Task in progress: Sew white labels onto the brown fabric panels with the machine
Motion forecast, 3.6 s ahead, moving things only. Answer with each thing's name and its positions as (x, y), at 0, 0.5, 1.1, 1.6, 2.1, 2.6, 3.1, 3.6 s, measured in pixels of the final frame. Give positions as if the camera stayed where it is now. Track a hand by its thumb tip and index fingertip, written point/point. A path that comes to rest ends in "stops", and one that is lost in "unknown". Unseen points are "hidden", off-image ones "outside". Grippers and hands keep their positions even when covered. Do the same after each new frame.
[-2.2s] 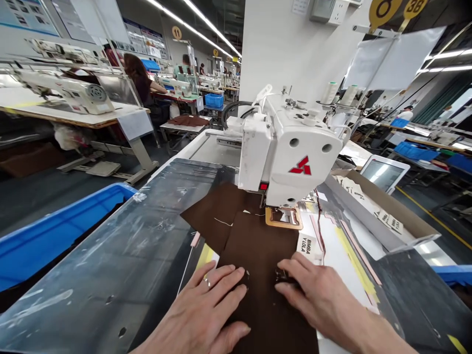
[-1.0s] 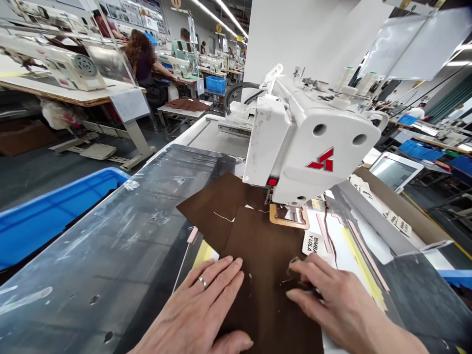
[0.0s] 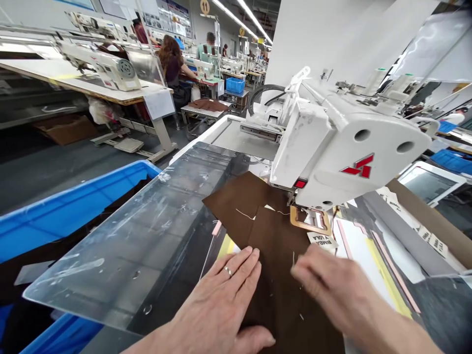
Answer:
brown fabric panel: (284, 275) (284, 275) (284, 275) (284, 275) (291, 287) (285, 282) (290, 281) (295, 285)
metal thread snips: (290, 283) (298, 285) (307, 286) (308, 299) (310, 313) (313, 330) (315, 301) hidden
left hand: (268, 330)/(267, 266) (269, 329)/(269, 266) (261, 323)/(263, 266) (260, 325)/(266, 267) (291, 345)/(305, 302) outside/(306, 299) outside/(303, 302) outside/(307, 317)
right hand: (298, 267)/(299, 277) (291, 283)/(291, 290) (310, 282)/(301, 277) (329, 284)/(329, 286) (352, 270)/(351, 279) (326, 325)/(321, 329) (325, 305)/(312, 297) (334, 271)/(335, 287)

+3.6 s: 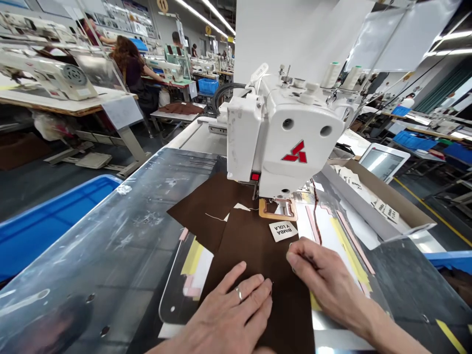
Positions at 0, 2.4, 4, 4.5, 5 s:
brown fabric panel: (269, 275) (334, 258) hidden (296, 237) (311, 247)
brown fabric panel with sewn label: (204, 208) (204, 208) (211, 195) (182, 178) (194, 169)
single white brand label: (282, 231) (329, 222) hidden (330, 227) (330, 227)
metal thread snips: hidden (356, 250) (371, 256) stops
white backing paper piece: hidden (343, 220) hidden hidden (272, 230)
left hand: (265, 341)/(275, 303) (335, 263)/(343, 244) (207, 185)/(210, 180) (180, 169)/(174, 161) (262, 269)/(270, 241)
right hand: (295, 256)/(297, 270) (360, 246)/(360, 251) unknown

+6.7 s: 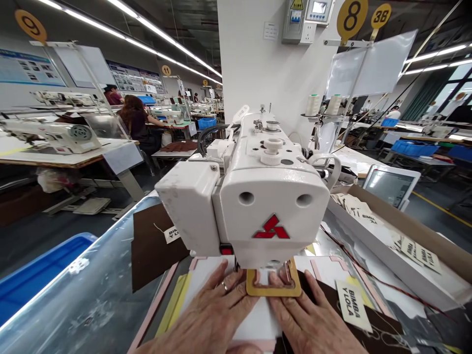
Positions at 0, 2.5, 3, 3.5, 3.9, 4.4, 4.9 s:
brown fabric panel: (339, 320) hidden outside outside outside (273, 337) (273, 315)
left hand: (258, 350)/(275, 282) outside/(176, 353) unknown

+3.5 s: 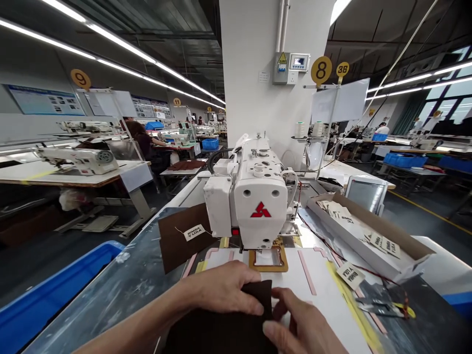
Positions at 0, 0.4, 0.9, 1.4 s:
brown fabric panel: (225, 325) (260, 304) (268, 297) (269, 287)
left hand: (260, 317)/(252, 306) (266, 314)/(253, 304) (244, 270)/(225, 279) (237, 243)/(231, 255)
right hand: (269, 320)/(269, 317) (272, 301)/(280, 310) (301, 277)/(309, 287) (297, 250)/(295, 257)

